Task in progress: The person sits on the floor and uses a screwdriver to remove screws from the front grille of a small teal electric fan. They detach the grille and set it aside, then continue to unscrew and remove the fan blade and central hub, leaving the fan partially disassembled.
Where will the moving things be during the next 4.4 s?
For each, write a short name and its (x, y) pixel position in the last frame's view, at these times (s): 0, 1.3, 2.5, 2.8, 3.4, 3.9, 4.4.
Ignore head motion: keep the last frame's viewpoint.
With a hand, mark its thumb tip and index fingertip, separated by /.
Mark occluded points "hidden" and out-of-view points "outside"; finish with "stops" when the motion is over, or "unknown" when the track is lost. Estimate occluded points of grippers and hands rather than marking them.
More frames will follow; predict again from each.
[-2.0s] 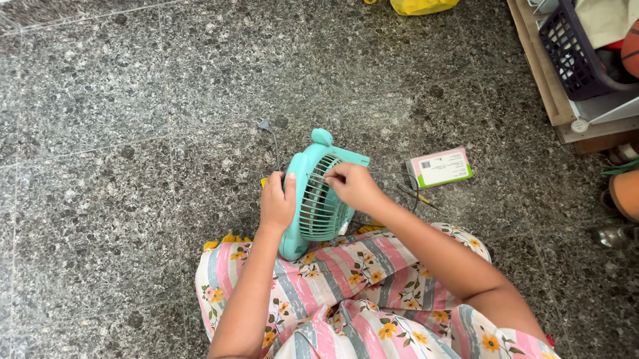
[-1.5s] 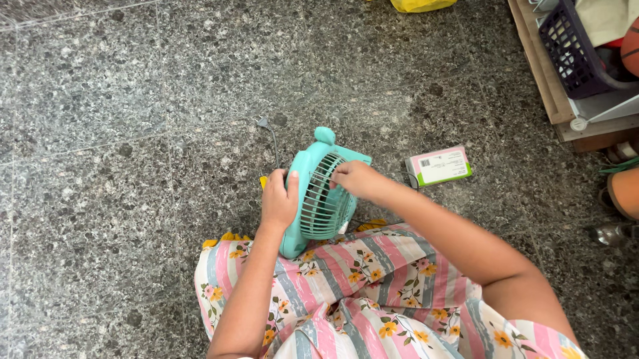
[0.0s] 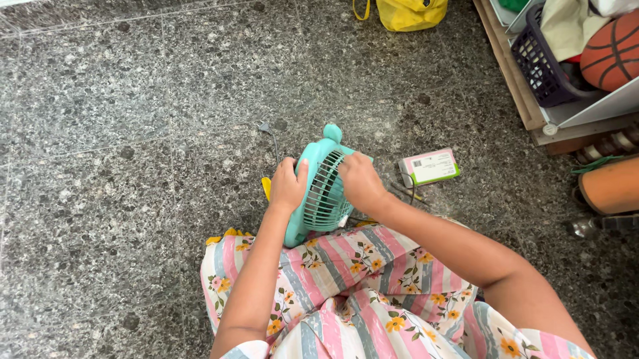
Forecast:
small screwdriver: hidden hidden (335, 166) (342, 165) (358, 163) (357, 161) (362, 172)
left hand: (305, 163)/(296, 165) (303, 159)/(294, 160) (304, 158)/(295, 159) (303, 157)/(295, 160) (305, 152)/(297, 155) (317, 157)/(307, 158) (321, 155)/(312, 152)
right hand: (347, 179)/(344, 177) (334, 167)/(332, 169) (340, 167)/(340, 167) (341, 174)/(336, 171) (352, 164)/(350, 155) (353, 165)/(352, 157) (361, 174)/(358, 168)

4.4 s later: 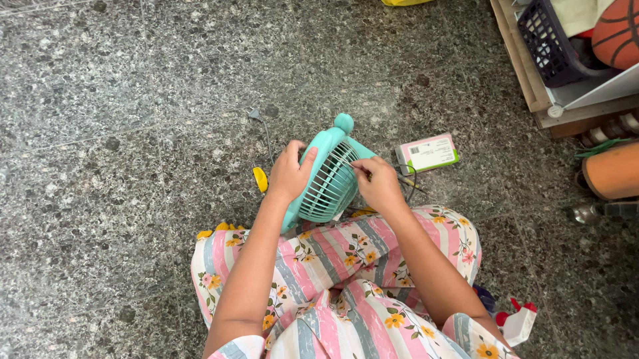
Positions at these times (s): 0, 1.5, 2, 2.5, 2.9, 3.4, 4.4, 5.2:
small teal electric fan: (323, 179) (317, 174) (312, 180) (310, 179) (308, 188) (361, 289) (368, 300) (369, 315)
small screwdriver: (357, 168) (343, 152) (341, 149) (340, 146) (337, 168) (405, 278) (408, 279) (394, 290)
left hand: (314, 149)/(305, 146) (312, 135)/(309, 131) (316, 153)/(322, 147) (306, 149)/(304, 134) (294, 172)/(270, 161) (347, 246)/(334, 219) (360, 241)/(361, 234) (366, 251)/(369, 226)
right hand: (356, 170)/(354, 163) (339, 153)/(339, 152) (331, 154)/(327, 150) (339, 149)/(336, 149) (329, 168)/(331, 161) (405, 276)/(411, 266) (406, 282)/(409, 280) (395, 290)/(396, 283)

